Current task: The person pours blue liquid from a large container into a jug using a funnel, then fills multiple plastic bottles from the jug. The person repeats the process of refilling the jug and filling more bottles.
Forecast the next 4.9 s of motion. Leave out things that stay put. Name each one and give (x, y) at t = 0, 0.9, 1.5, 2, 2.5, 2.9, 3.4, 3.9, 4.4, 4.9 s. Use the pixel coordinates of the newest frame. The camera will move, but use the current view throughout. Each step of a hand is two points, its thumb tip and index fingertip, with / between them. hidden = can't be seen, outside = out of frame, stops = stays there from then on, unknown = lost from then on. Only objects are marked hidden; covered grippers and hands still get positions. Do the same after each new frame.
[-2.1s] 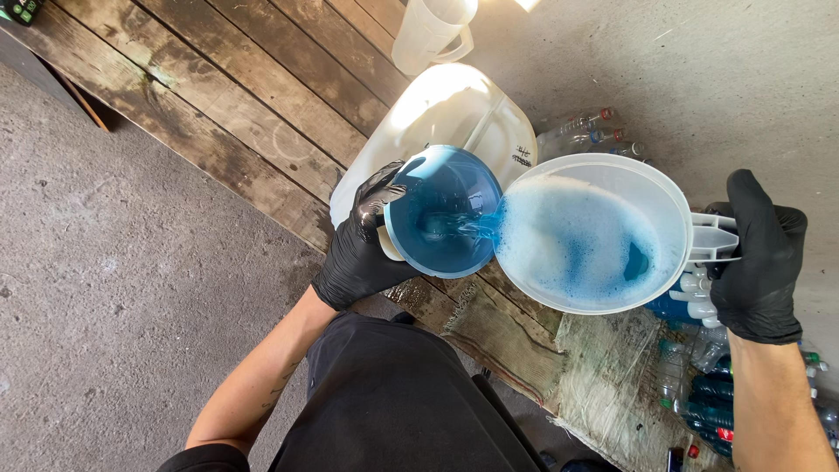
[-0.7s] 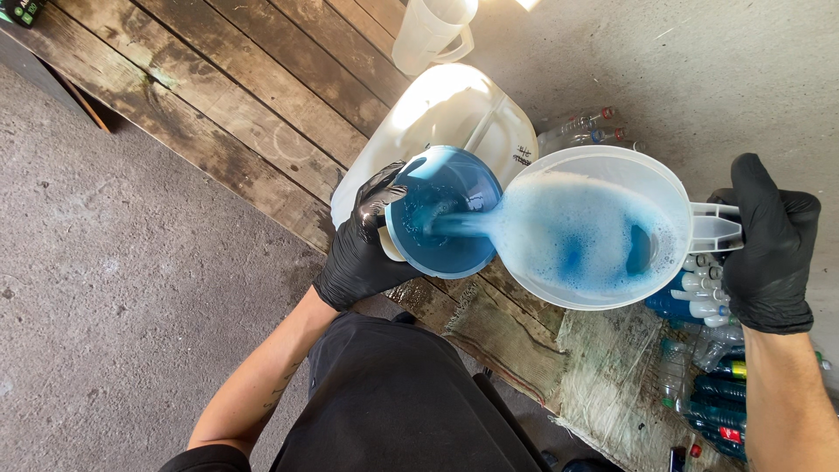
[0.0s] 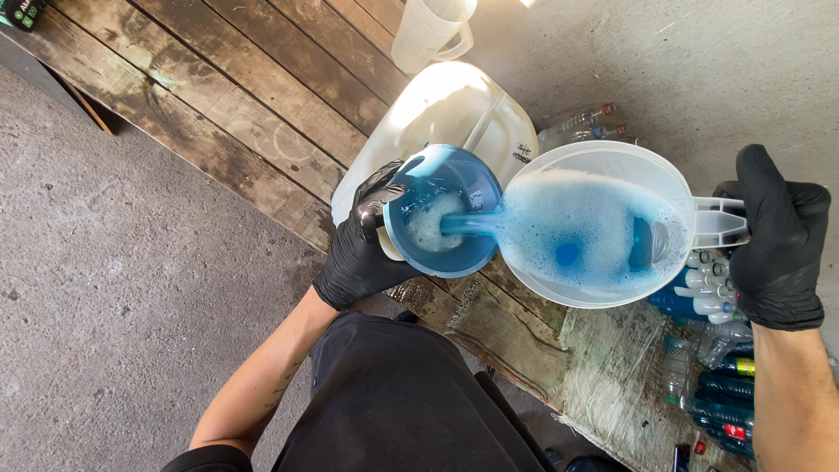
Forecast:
translucent plastic measuring jug: (600, 226) (602, 225) (604, 224) (607, 222) (606, 220) (608, 216) (609, 211) (613, 210) stops
right hand: (748, 161)/(720, 201) (742, 182)/(739, 158) (757, 149)/(723, 198) (763, 140)/(727, 203) (761, 135)/(725, 188) (763, 129)/(729, 204) (751, 120)/(719, 191) (745, 114)/(716, 196) (751, 108)/(720, 190) (751, 109)/(724, 187)

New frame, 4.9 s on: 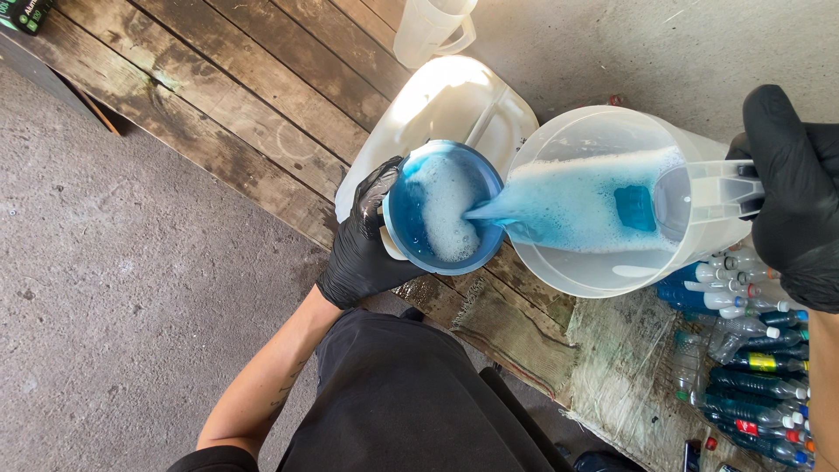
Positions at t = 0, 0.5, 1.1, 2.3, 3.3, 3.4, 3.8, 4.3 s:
translucent plastic measuring jug: (619, 202) (621, 200) (618, 198) (650, 168) (546, 341) (546, 352) (591, 373) (596, 379)
left hand: (448, 257)/(411, 167) (448, 264)/(404, 174) (437, 274)/(403, 174) (435, 276)/(403, 176) (323, 252)/(310, 252) (351, 284)/(350, 289) (546, 306)/(534, 311) (710, 305)/(742, 276)
right hand: (757, 100)/(730, 181) (755, 98)/(729, 182) (736, 92)/(719, 196) (679, 142)/(730, 223) (591, 378)/(587, 371) (591, 386)/(588, 379) (624, 388)/(607, 398) (734, 306)/(773, 300)

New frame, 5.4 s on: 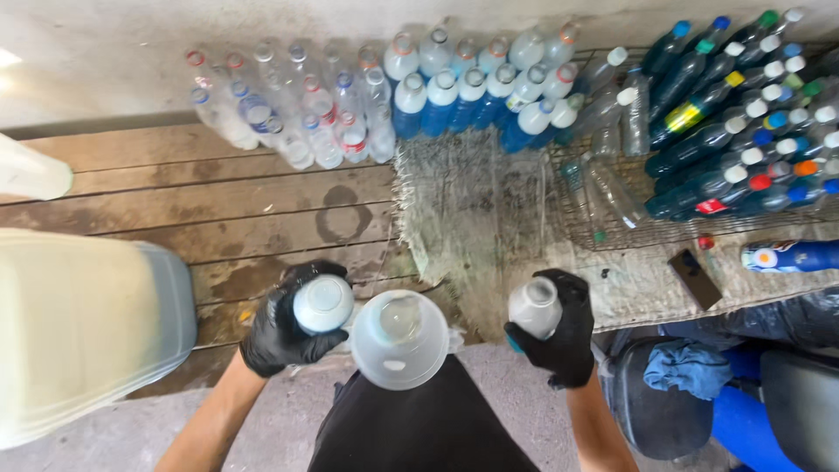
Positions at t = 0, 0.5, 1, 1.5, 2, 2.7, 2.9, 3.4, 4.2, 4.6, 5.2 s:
clear plastic bottle with white neck ring: (323, 305) (331, 391) (335, 393) (333, 392) (330, 392) (328, 393) (326, 392) (324, 394) (314, 401) (288, 388) (207, 166)
clear ribbed plastic bottle: (534, 312) (463, 390) (457, 390) (457, 390) (459, 398) (460, 403) (456, 401) (472, 397) (471, 400) (448, 385) (228, 155)
left hand: (355, 336)/(342, 274) (360, 386)/(356, 339) (369, 377)/(361, 330) (365, 374)/(359, 330) (367, 372)/(360, 327) (368, 374)/(360, 332) (365, 372)/(357, 331) (366, 367)/(356, 329) (359, 355)/(341, 328) (323, 364)/(316, 323) (216, 168)/(177, 141)
right hand: (504, 326)/(544, 279) (430, 378)/(444, 332) (422, 373)/(436, 326) (420, 372)/(433, 326) (415, 371)/(432, 330) (410, 359)/(427, 328) (417, 345)/(423, 327) (436, 333)/(431, 326) (443, 353)/(439, 340) (421, 335)/(426, 303) (231, 171)/(224, 132)

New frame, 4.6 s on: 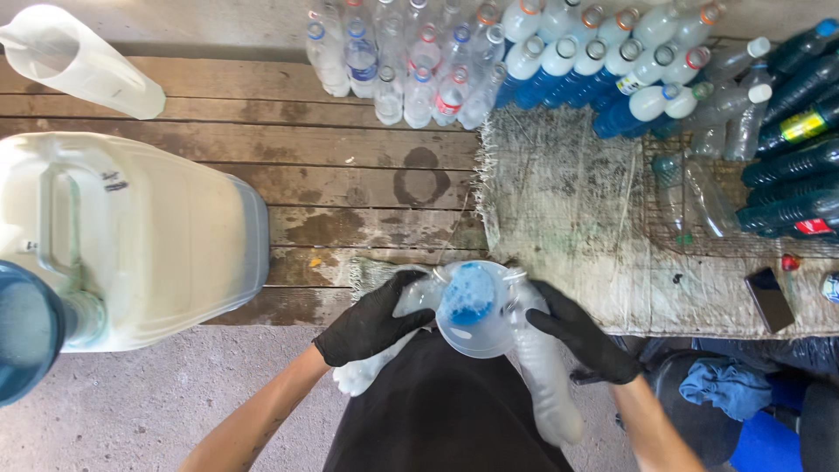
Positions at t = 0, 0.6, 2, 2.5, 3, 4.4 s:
clear plastic bottle with white neck ring: (385, 336) (313, 105) (332, 89) stops
clear ribbed plastic bottle: (541, 361) (347, 95) (403, 96) stops
clear plastic bottle with blue neck ring: (634, 110) (634, 110) (634, 110) (635, 116) (600, 147) (403, 353)
clear plastic bottle with green neck ring: (671, 110) (671, 110) (671, 110) (673, 118) (689, 206) (544, 366)
left hand: (434, 318)/(424, 277) (325, 107)/(294, 74) (628, 165)/(635, 114) (672, 110)/(670, 88) (660, 141)/(658, 114) (471, 309)/(454, 303)
right hand: (527, 307)/(527, 276) (347, 112)/(350, 70) (659, 155)/(674, 138) (661, 127)/(695, 95) (676, 206)/(720, 183) (513, 343)/(528, 305)

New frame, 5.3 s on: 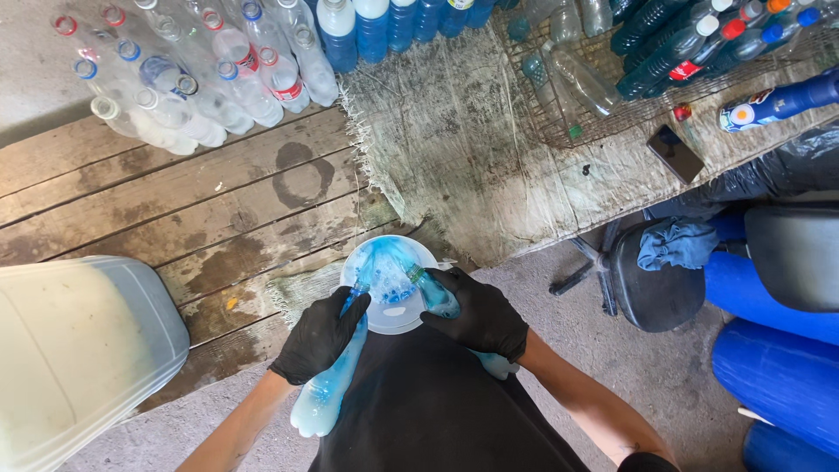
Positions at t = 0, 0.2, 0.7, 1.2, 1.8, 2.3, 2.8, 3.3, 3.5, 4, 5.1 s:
clear plastic bottle with blue neck ring: (333, 364) (332, 364) (334, 364) (333, 365) (328, 371) (330, 371) (329, 372) (323, 372) (321, 372) (306, 349) (264, 88)
clear plastic bottle with green neck ring: (461, 320) (461, 320) (464, 319) (467, 323) (471, 327) (471, 327) (471, 329) (478, 320) (483, 313) (459, 309) (316, 89)
left hand: (370, 296)/(359, 302) (371, 296)/(358, 299) (373, 298)/(360, 301) (370, 298)/(359, 306) (367, 291)/(360, 306) (368, 289)/(363, 304) (368, 287)/(365, 305) (362, 284)/(374, 302) (358, 281)/(371, 303) (332, 263)/(346, 260) (292, 88)/(254, 74)
right hand: (421, 319)/(427, 272) (422, 319)/(426, 271) (426, 320)/(427, 273) (424, 320)/(426, 272) (417, 316)/(425, 275) (414, 315)/(425, 275) (419, 309)/(429, 276) (441, 294)/(425, 285) (441, 276)/(424, 272) (390, 270)/(386, 240) (323, 86)/(327, 47)

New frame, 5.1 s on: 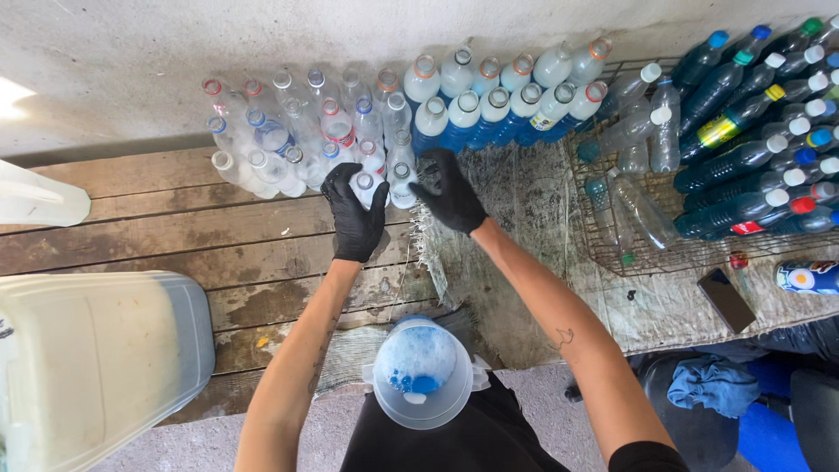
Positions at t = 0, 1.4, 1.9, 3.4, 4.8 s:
clear plastic bottle with blue neck ring: (366, 187) hidden (373, 212) stops
clear contoured plastic bottle: (427, 127) (437, 293) outside outside outside
clear plastic bottle with grey neck: (459, 122) (601, 291) (509, 415) (505, 436) outside
left hand: (385, 184)/(357, 168) (444, 322)/(410, 248) (395, 429)/(393, 412) (411, 401)/(393, 398) (418, 424)/(402, 435)
right hand: (410, 184)/(423, 154) (617, 314)/(636, 270) (472, 409)/(477, 381) (444, 396)/(455, 394) (455, 432)/(479, 421)

